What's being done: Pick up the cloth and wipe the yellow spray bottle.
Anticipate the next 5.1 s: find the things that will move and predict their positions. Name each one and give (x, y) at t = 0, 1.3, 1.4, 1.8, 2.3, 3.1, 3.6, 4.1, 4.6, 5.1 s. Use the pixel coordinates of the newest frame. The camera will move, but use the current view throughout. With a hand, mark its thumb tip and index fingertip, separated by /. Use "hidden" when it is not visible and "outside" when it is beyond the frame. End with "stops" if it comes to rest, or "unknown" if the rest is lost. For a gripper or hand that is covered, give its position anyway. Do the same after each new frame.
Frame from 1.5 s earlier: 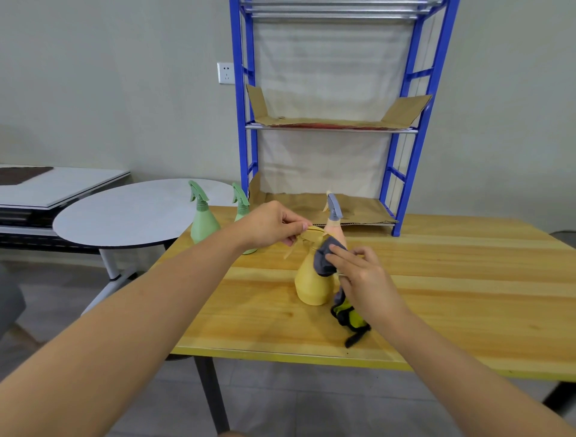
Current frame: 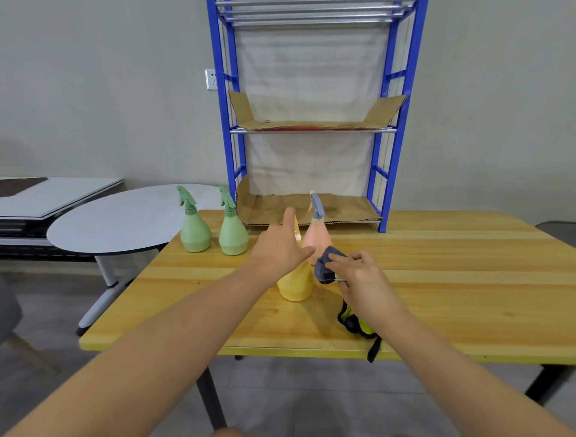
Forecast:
yellow spray bottle: (296, 273) (291, 265) (292, 263) (291, 262) (289, 270) (293, 273) (295, 276) (296, 276) (290, 279) (289, 284)
gray and yellow-green cloth: (335, 279) (305, 297) (280, 295) (281, 294) (294, 277) (313, 301) (327, 300) (329, 282) (299, 265) (295, 265)
left hand: (312, 248)/(294, 216) (297, 239)/(283, 248) (295, 240)/(281, 249) (296, 240)/(283, 249) (296, 240)/(287, 249) (298, 244)/(291, 252) (298, 245)/(296, 253) (301, 246)/(295, 255) (294, 233)/(303, 246) (295, 232)/(299, 246)
right hand: (347, 286)/(328, 270) (289, 327)/(280, 320) (288, 311)/(281, 306) (294, 294)/(278, 289) (306, 290)/(292, 280) (319, 315)/(300, 307) (337, 301)/(318, 292) (345, 297)/(326, 275) (302, 282)/(293, 259) (301, 277)/(288, 259)

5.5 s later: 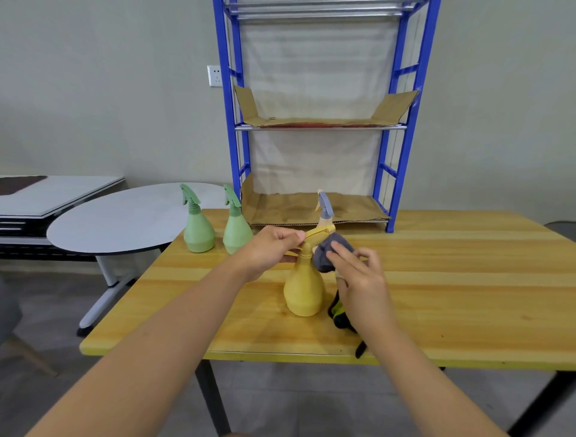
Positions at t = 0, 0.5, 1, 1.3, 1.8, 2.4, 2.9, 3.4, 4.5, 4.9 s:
yellow spray bottle: (304, 279) (307, 279) (310, 278) (310, 278) (309, 278) (305, 280) (301, 270) (305, 239) (291, 245) (293, 235)
gray and yellow-green cloth: (333, 266) (347, 270) (325, 249) (330, 252) (349, 244) (328, 286) (330, 290) (338, 269) (321, 268) (312, 274)
left hand: (303, 234)/(312, 246) (306, 230)/(316, 236) (316, 295)/(298, 259) (315, 294)/(299, 259) (315, 294)/(299, 259) (311, 297)/(302, 267) (316, 290)/(297, 260) (305, 241)/(296, 235) (292, 236)/(303, 243) (301, 234)/(306, 245)
right hand: (344, 276)/(328, 252) (359, 275)/(347, 252) (323, 228)/(304, 219) (329, 223)/(314, 219) (358, 244)/(343, 223) (340, 304)/(331, 275) (350, 312)/(337, 279) (348, 289)/(342, 255) (340, 287)/(318, 261) (335, 289)/(311, 270)

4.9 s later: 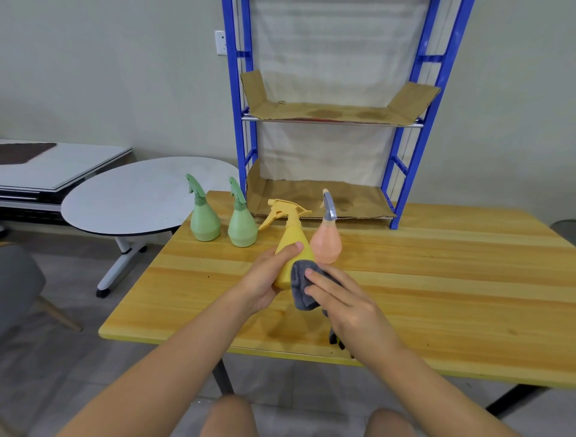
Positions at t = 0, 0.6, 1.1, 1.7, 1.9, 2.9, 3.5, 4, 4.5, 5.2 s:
yellow spray bottle: (293, 245) (292, 244) (292, 245) (283, 242) (283, 244) (279, 245) (286, 254) (291, 245) (281, 245) (195, 243)
gray and yellow-green cloth: (309, 287) (303, 283) (300, 285) (298, 287) (299, 291) (305, 284) (308, 268) (307, 283) (314, 274) (262, 270)
left hand: (301, 246)/(306, 254) (290, 247)/(304, 254) (290, 245)/(301, 255) (296, 245)/(296, 244) (289, 245)/(291, 245) (286, 246)/(283, 242) (284, 236)/(297, 252) (279, 227)/(287, 241) (274, 230)/(277, 237) (211, 250)/(186, 233)
right hand: (330, 302)/(308, 284) (322, 295)/(306, 277) (329, 297)/(300, 280) (331, 293)/(301, 274) (323, 300)/(301, 278) (325, 300)/(304, 266) (321, 284)/(303, 265) (329, 288)/(306, 267) (315, 281)/(301, 273) (274, 282)/(252, 260)

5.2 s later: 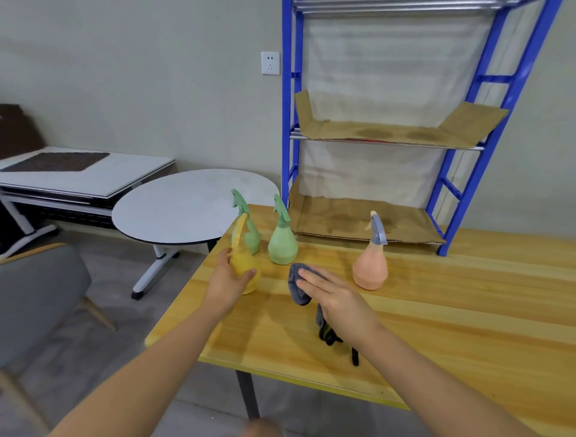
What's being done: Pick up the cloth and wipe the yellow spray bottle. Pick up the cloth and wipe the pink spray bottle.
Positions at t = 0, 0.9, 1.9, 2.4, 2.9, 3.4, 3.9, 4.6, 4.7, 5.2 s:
pink spray bottle: (371, 261) (371, 261) (369, 294) (362, 305) (360, 303) (366, 291) (365, 293) stops
gray and yellow-green cloth: (308, 293) (367, 283) (401, 302) (364, 300) (363, 296) (378, 311) (375, 321) (365, 334) (365, 333) (367, 305)
left hand: (255, 268)/(231, 248) (316, 256)/(303, 250) (374, 264)/(371, 265) (375, 263)/(362, 272) (377, 260)/(360, 271) (377, 261)/(370, 274) (376, 262)/(366, 275) (377, 262)/(371, 273) (377, 262)/(371, 272) (376, 261)/(362, 273)
right hand: (320, 306)/(298, 282) (372, 277)/(360, 264) (420, 323)/(398, 292) (390, 333)/(367, 302) (379, 307)/(363, 290) (364, 334)/(353, 325) (352, 329)/(343, 322) (369, 351)/(362, 338) (370, 351)/(361, 339) (362, 320)/(355, 308)

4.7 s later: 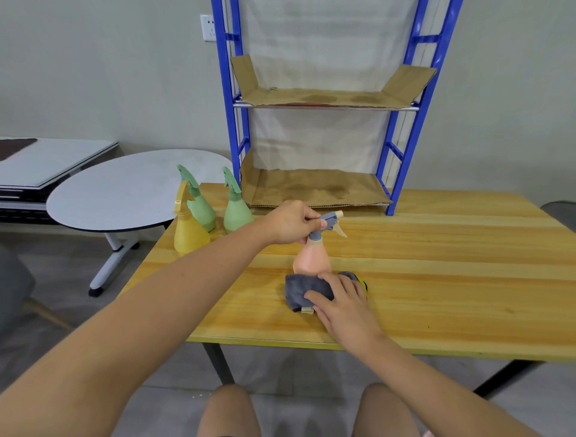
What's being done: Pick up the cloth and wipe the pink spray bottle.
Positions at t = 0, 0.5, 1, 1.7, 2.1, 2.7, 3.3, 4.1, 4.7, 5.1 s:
gray and yellow-green cloth: (317, 290) (317, 263) (323, 286) (320, 260) (310, 260) (338, 258) (330, 244) (317, 248) (316, 245) (321, 243)
right hand: (322, 305)/(314, 295) (313, 277)/(306, 267) (317, 295)/(309, 293) (334, 269)/(326, 272) (321, 272)/(314, 272) (351, 268)/(339, 250) (337, 256)/(332, 234) (313, 256)/(321, 233) (321, 256)/(315, 243) (323, 247)/(325, 233)

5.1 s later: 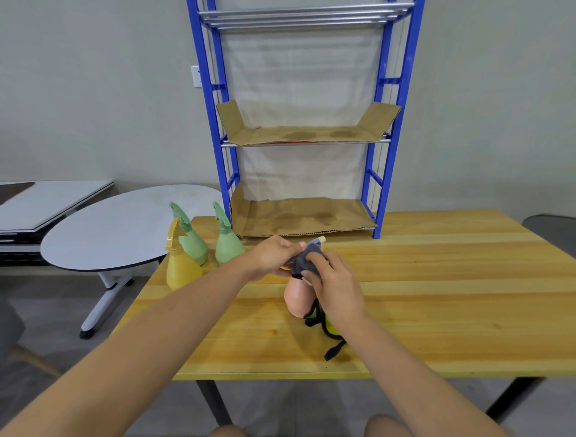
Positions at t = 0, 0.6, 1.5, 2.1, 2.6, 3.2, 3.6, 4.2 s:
gray and yellow-green cloth: (308, 270) (310, 278) (303, 274) (328, 269) (337, 274) (320, 259) (312, 262) (334, 260)
left hand: (306, 243)/(305, 266) (306, 243)/(304, 266) (304, 243)/(306, 263) (305, 245)/(307, 263) (301, 240)/(306, 261) (299, 264)/(300, 260) stops
right hand: (310, 274)/(311, 260) (313, 276)/(314, 255) (304, 283)/(302, 266) (330, 268)/(333, 252) (336, 271)/(337, 253) (312, 247)/(305, 231) (309, 252)/(301, 236) (332, 244)/(327, 230)

